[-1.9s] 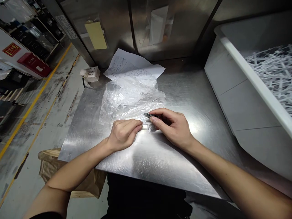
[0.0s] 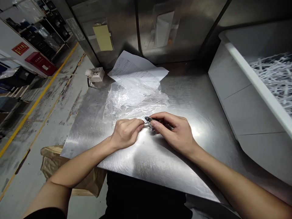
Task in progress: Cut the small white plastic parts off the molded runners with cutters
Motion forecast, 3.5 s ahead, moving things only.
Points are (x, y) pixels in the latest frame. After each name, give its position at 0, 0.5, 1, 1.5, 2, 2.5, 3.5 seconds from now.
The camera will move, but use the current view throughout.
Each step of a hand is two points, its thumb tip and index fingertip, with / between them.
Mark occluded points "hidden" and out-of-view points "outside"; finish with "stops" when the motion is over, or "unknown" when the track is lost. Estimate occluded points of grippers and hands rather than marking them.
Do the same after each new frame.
white molded plastic runner: (147, 126) (147, 126) (148, 124) (143, 118) (142, 119) stops
left hand: (142, 125)/(143, 127) (142, 125)/(143, 128) (143, 125)/(145, 125) (137, 118)/(138, 124) stops

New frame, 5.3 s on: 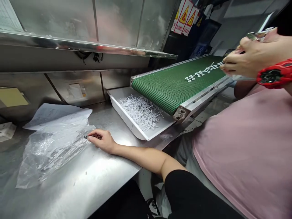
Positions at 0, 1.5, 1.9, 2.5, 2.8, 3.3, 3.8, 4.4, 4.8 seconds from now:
small dark metal cutters: (87, 137) hidden hidden hidden (85, 142) (91, 143) (86, 143) stops
white molded plastic runner: hidden hidden hidden (108, 136) (97, 144) (88, 150) stops

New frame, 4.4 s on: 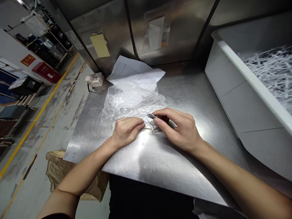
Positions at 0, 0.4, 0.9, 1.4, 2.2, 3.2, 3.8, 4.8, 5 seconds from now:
white molded plastic runner: (149, 123) (149, 124) (149, 124) (150, 124) (149, 125) (147, 121) (144, 118) stops
left hand: (144, 124)/(145, 125) (146, 125)/(146, 127) (145, 126)/(145, 129) (145, 125)/(145, 126) (145, 125)/(145, 128) (141, 121)/(143, 123) (137, 117)/(140, 121) stops

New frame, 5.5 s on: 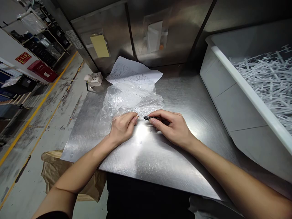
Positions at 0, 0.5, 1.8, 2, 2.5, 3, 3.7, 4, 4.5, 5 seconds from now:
small dark metal cutters: (147, 118) (147, 119) (148, 116) (148, 116) (150, 115) (147, 119) (147, 119) (146, 118) (148, 117) (151, 113)
white molded plastic runner: (141, 117) (141, 118) (148, 124) (148, 124) (148, 125) (148, 125) (148, 125) (148, 125) (149, 124) (144, 119)
left hand: (136, 117)/(137, 121) (137, 118)/(140, 118) (143, 126)/(143, 130) (143, 126)/(143, 132) (143, 125)/(143, 130) (142, 125)/(142, 129) (142, 126)/(143, 130) (144, 126)/(145, 128) (145, 126)/(146, 126) (140, 121)/(140, 127)
right hand: (150, 119)/(147, 118) (149, 118)/(148, 120) (150, 118)/(148, 116) (150, 118)/(147, 117) (151, 117)/(149, 116) (149, 121)/(147, 119) (149, 121)/(147, 119) (148, 120)/(146, 119) (150, 117)/(148, 118) (154, 113)/(152, 113)

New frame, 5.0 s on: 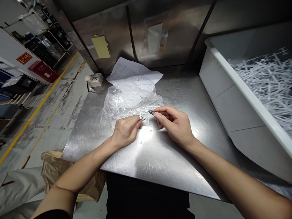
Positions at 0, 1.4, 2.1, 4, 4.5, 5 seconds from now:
small dark metal cutters: (151, 113) (148, 116) (147, 119) (151, 113) (149, 115) (149, 111)
white molded plastic runner: (144, 119) (142, 118) (140, 117) (61, 170) hidden hidden
left hand: (140, 121)/(140, 127) (137, 118)/(139, 122) (136, 117)/(138, 122) (58, 172)/(60, 173) (48, 163)/(52, 158) unknown
right hand: (154, 113)/(152, 113) (150, 117)/(148, 117) (148, 120)/(147, 119) (152, 114)/(153, 113) (146, 117)/(149, 115) (146, 111)/(147, 111)

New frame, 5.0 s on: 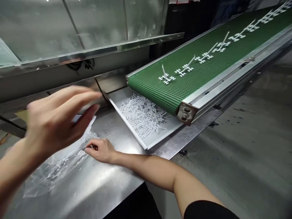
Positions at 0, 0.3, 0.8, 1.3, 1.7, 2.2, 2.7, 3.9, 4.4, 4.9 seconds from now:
small dark metal cutters: (86, 148) (86, 148) (86, 149) (85, 153) (85, 153) (83, 159) (82, 160) (79, 164) (82, 160) (82, 156)
white molded plastic runner: (166, 77) (170, 78) (142, 76) (70, 166) (80, 165) (83, 167) (84, 167) (84, 169) (84, 165) (82, 164)
left hand: (109, 102)/(115, 89) (166, 69)/(168, 72) (134, 83)/(134, 87) (71, 168)/(73, 175) (78, 168)/(82, 169) (80, 170)/(83, 174) (81, 170)/(83, 176) (80, 169)/(84, 172) (82, 167)/(85, 168) (79, 168)/(83, 169)
right hand: (83, 150)/(85, 149) (83, 150)/(85, 150) (84, 150)/(85, 150) (86, 154)/(87, 154) (86, 155)/(87, 154) (84, 160)/(83, 160) (84, 160)/(83, 160) (81, 164)/(79, 164) (82, 159)/(83, 160) (82, 155)/(85, 157)

